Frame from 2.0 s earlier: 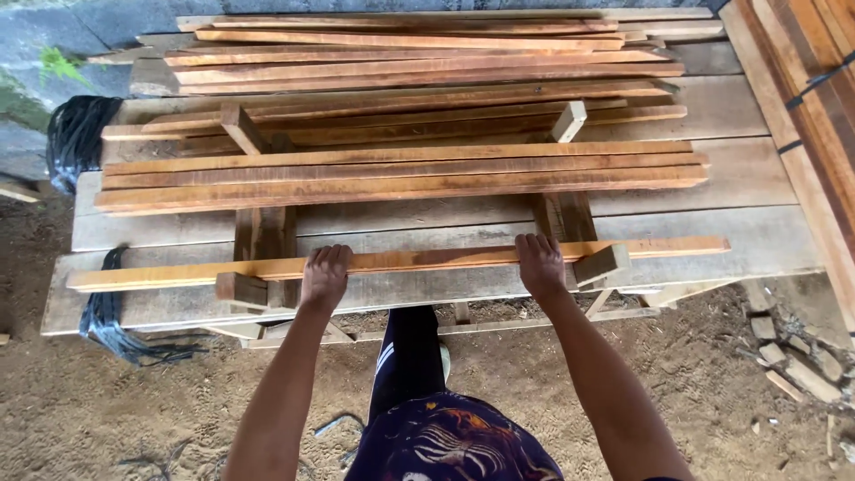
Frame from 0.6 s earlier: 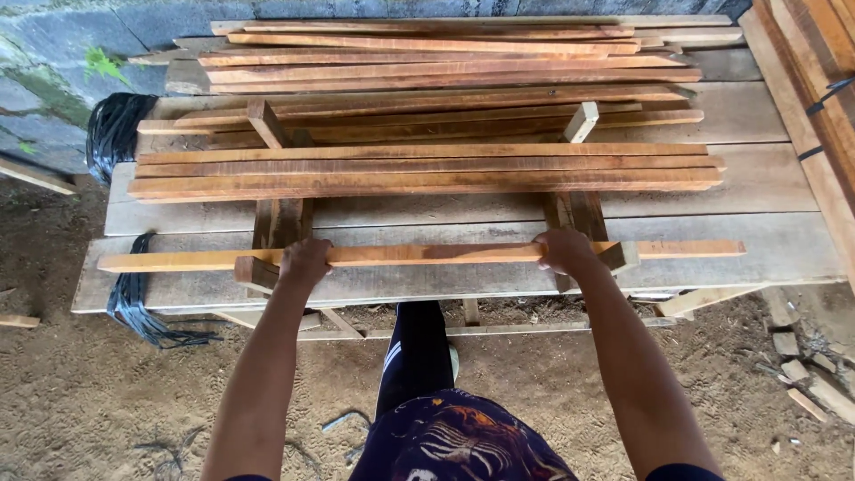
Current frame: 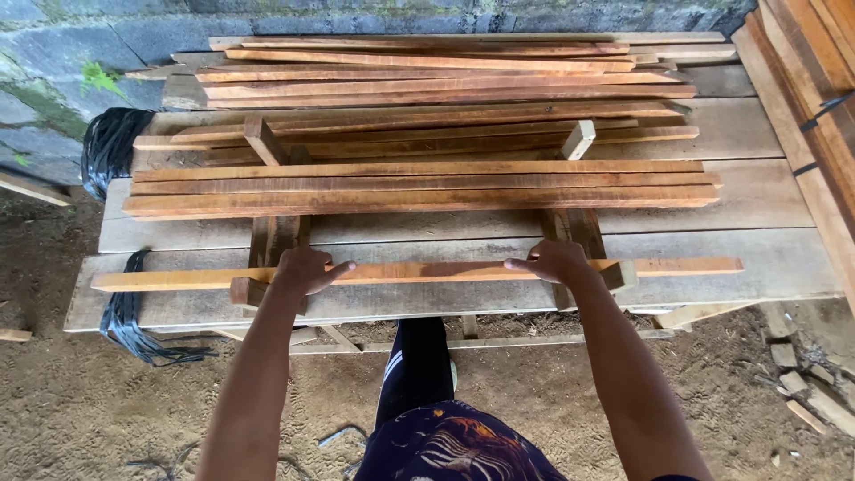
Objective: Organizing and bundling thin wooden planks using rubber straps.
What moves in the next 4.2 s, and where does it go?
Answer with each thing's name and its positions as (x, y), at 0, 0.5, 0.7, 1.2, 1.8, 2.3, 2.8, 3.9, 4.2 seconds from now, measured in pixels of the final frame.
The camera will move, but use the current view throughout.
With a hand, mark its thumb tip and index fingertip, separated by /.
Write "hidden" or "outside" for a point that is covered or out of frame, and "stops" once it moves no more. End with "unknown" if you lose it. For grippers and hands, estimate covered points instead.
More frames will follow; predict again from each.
thin orange-brown wooden plank: (422, 200) (422, 200) (422, 200) (422, 200) (422, 200) (422, 200) (418, 209) (421, 244) (429, 245)
left hand: (350, 264)/(329, 273) (358, 261)/(332, 267) (365, 233)/(345, 250) (351, 189)/(350, 204) (356, 198)/(357, 208) (354, 197)/(345, 203) (354, 204)/(344, 209) (382, 263)/(355, 246) (412, 275)/(402, 240)
right hand: (510, 264)/(530, 271) (507, 261)/(534, 266) (501, 225)/(517, 240) (512, 180)/(517, 198) (516, 188)/(512, 215) (498, 193)/(505, 195) (495, 200)/(506, 200) (485, 259)/(498, 240) (455, 276)/(458, 241)

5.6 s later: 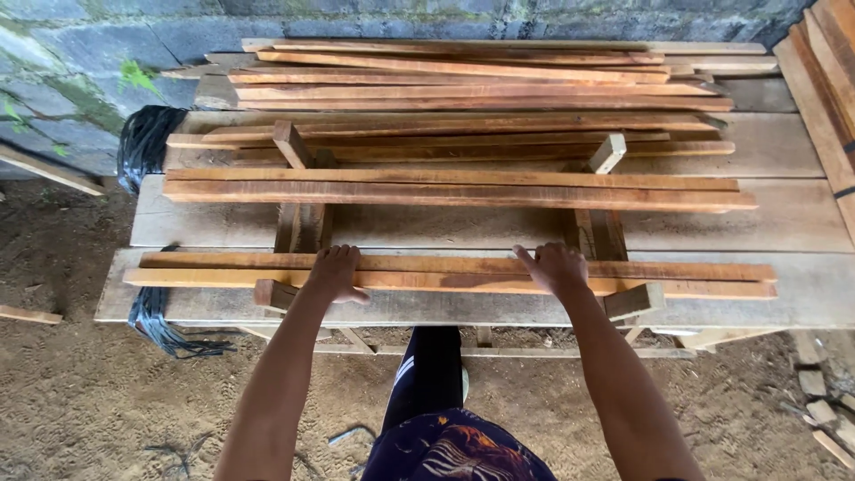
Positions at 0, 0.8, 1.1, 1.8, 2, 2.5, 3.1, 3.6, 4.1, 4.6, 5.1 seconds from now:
thin reddish-brown wooden plank: (450, 195) (450, 195) (450, 195) (450, 195) (450, 195) (445, 195) (448, 197) (443, 202) (446, 211) (447, 238) (452, 252)
left hand: (367, 301)/(353, 264) (367, 252)/(354, 266) (362, 251)/(356, 264) (363, 246)/(359, 251) (365, 241)/(361, 250) (381, 188)/(376, 210) (378, 194)/(375, 211) (382, 200)/(375, 199) (384, 206)/(375, 205) (380, 235)/(368, 236) (380, 248)/(370, 251)
right hand: (515, 251)/(540, 276) (516, 257)/(536, 271) (520, 254)/(535, 275) (531, 248)/(544, 261) (526, 243)/(543, 257) (542, 187)/(543, 204) (547, 189)/(546, 212) (526, 200)/(534, 200) (526, 210)/(538, 212) (529, 237)/(540, 235) (531, 253)/(540, 252)

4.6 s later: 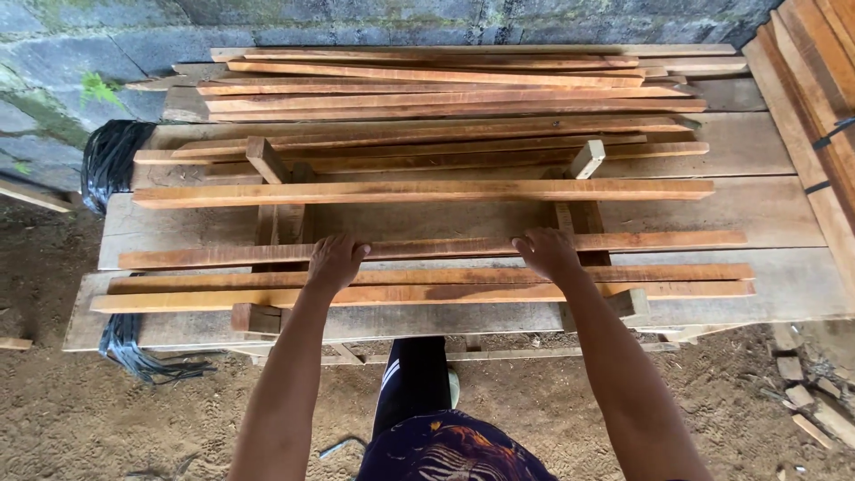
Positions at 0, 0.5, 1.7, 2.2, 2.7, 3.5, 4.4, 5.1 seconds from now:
left hand: (366, 248)/(353, 249) (366, 261)/(356, 264) (340, 258)/(332, 258) (339, 256)/(334, 258) (343, 251)/(339, 255) (384, 214)/(377, 219) (375, 198)/(363, 183) (385, 207)/(365, 197)
right hand: (516, 245)/(527, 242) (519, 261)/(528, 259) (526, 254)/(537, 255) (516, 253)/(536, 254) (480, 250)/(507, 271) (508, 208)/(511, 202) (492, 186)/(506, 176) (495, 192)/(507, 199)

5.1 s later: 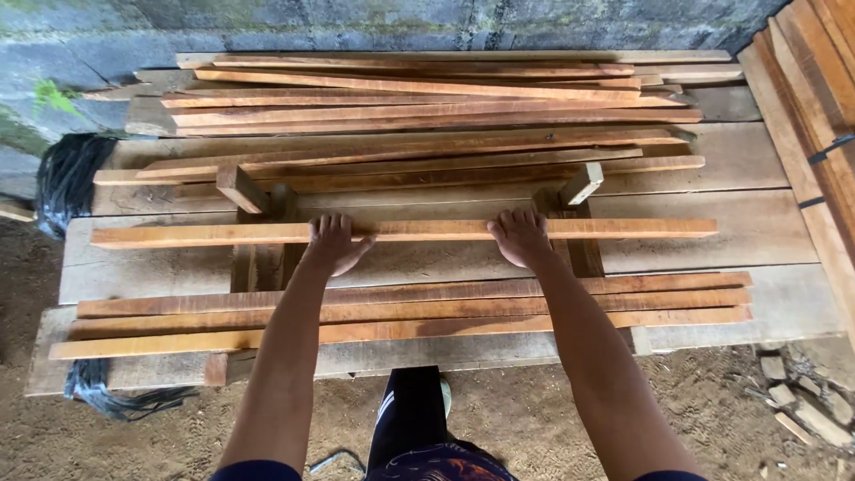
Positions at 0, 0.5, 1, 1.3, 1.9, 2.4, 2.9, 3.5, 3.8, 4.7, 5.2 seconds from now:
thin light orange wooden plank: (412, 231) (410, 263) (413, 285) (409, 282) (417, 281) stops
left hand: (372, 241)/(350, 229) (370, 269)/(351, 273) (356, 285)/(349, 286) (356, 278)/(346, 281) (403, 281)/(389, 278) (421, 297)/(408, 268) (448, 347)/(427, 277) (435, 343)/(428, 282) (438, 344)/(431, 281) (577, 344)/(573, 285) (580, 340)/(591, 286)
right hand: (488, 225)/(500, 230) (485, 256)/(499, 259) (489, 282)/(500, 284) (488, 279)/(499, 281) (442, 283)/(454, 278) (443, 279)/(456, 276) (443, 280)/(455, 276) (440, 281)/(455, 277) (442, 278)/(455, 273) (602, 305)/(601, 269) (600, 295)/(616, 271)

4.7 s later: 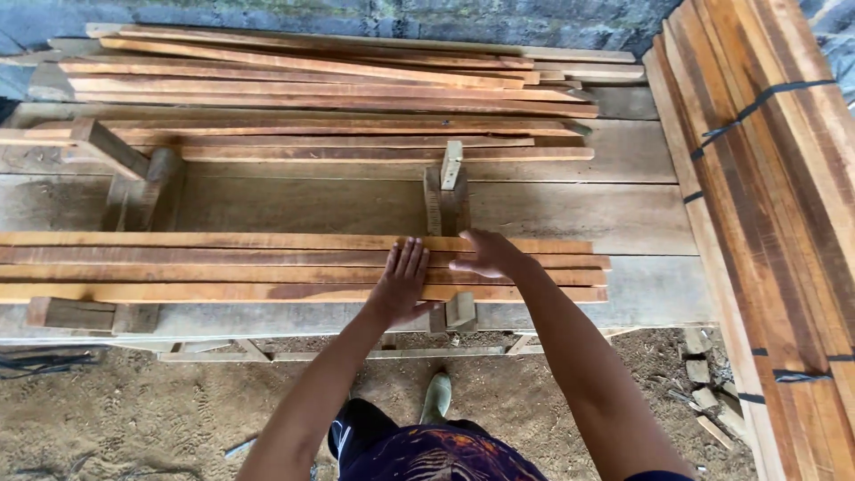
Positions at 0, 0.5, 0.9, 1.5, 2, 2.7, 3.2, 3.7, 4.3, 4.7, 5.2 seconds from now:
left hand: (434, 310)/(427, 250) (439, 307)/(443, 251) (441, 305)/(443, 253) (380, 313)/(389, 255) (248, 306)/(231, 240) (247, 301)/(230, 235) (191, 282)/(207, 240) (71, 272)/(73, 232) (66, 272)/(65, 228) (1, 256)/(31, 238) outside
right hand: (450, 269)/(463, 238) (451, 261)/(475, 239) (449, 262)/(473, 242) (412, 247)/(435, 247) (248, 256)/(283, 237) (241, 250)/(275, 234) (213, 249)/(247, 240) (103, 252)/(155, 238) (96, 256)/(143, 236) (94, 254)/(145, 233) (91, 250)/(144, 229)

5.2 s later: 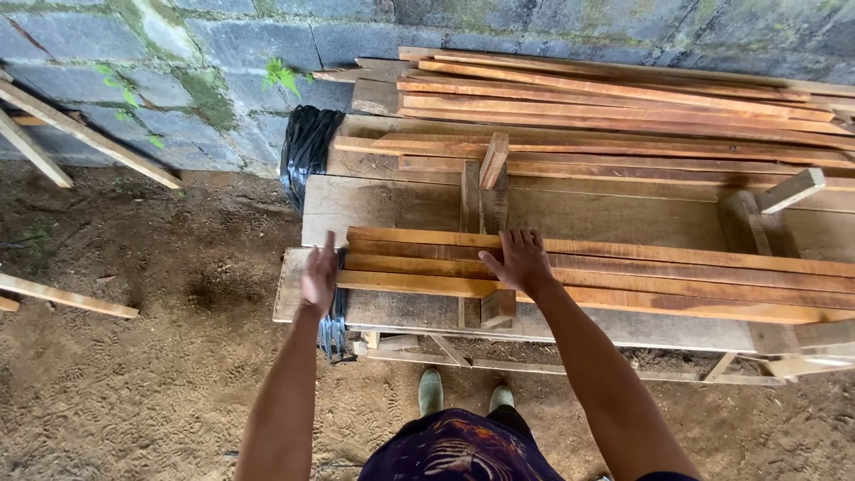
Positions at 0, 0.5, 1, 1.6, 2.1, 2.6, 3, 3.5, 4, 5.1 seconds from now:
black rubber strap: hidden hidden hidden hidden hidden (334, 288) (330, 261) (321, 206) (441, 221) (486, 211)
left hand: (326, 250)/(338, 233) (338, 256)/(345, 235) (344, 249)/(346, 231) (354, 249)/(351, 231) (333, 276)/(330, 276) (337, 276)/(333, 284) (319, 264)/(326, 271) (309, 200)/(326, 206) (438, 208)/(431, 206) (478, 207)/(482, 209)
right hand: (480, 255)/(501, 239) (480, 254)/(500, 239) (481, 254)/(503, 238) (482, 256)/(506, 242) (483, 253)/(504, 237) (482, 254)/(504, 236) (482, 255)/(504, 238) (483, 254)/(502, 235) (437, 268)/(434, 240) (635, 261)/(647, 234)

